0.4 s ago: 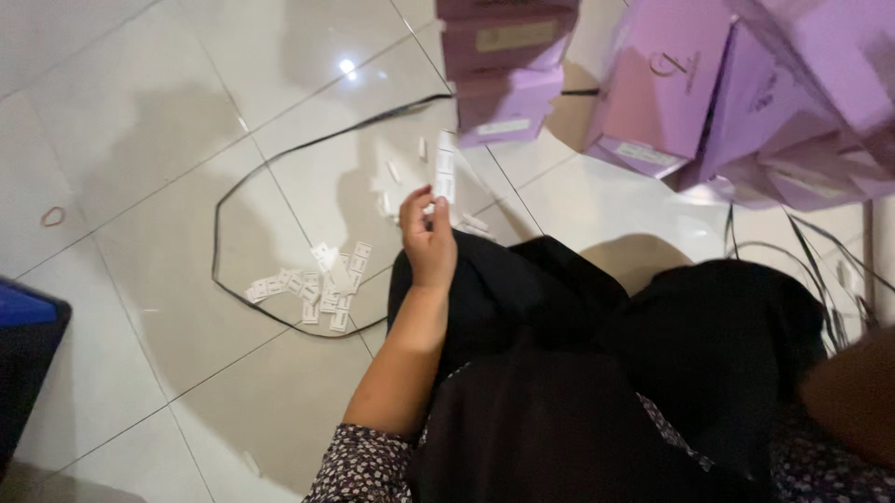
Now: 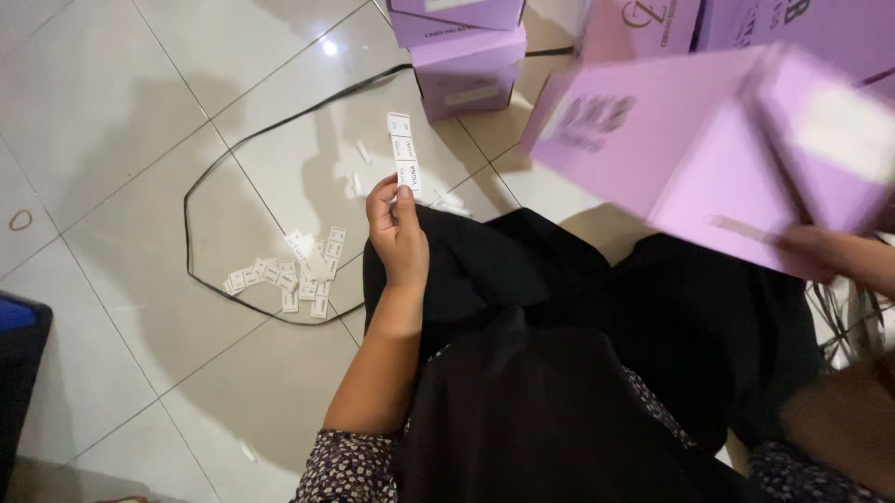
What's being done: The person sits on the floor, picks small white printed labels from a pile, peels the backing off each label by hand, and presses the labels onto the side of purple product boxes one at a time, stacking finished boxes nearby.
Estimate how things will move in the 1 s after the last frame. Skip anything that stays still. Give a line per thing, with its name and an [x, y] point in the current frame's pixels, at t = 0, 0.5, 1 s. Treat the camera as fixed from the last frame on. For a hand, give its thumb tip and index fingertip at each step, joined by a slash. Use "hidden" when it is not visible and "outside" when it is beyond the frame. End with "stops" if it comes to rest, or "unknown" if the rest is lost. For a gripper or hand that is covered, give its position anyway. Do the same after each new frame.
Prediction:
white printed label strip: [404, 151] [492, 121] [622, 152]
purple product box: [713, 151] [588, 175] [610, 186]
left hand: [405, 191]/[408, 187] [474, 161]/[484, 155] [557, 155]/[558, 158]
right hand: [754, 247]/[788, 177] [598, 216]/[616, 110] [692, 180]/[648, 125]

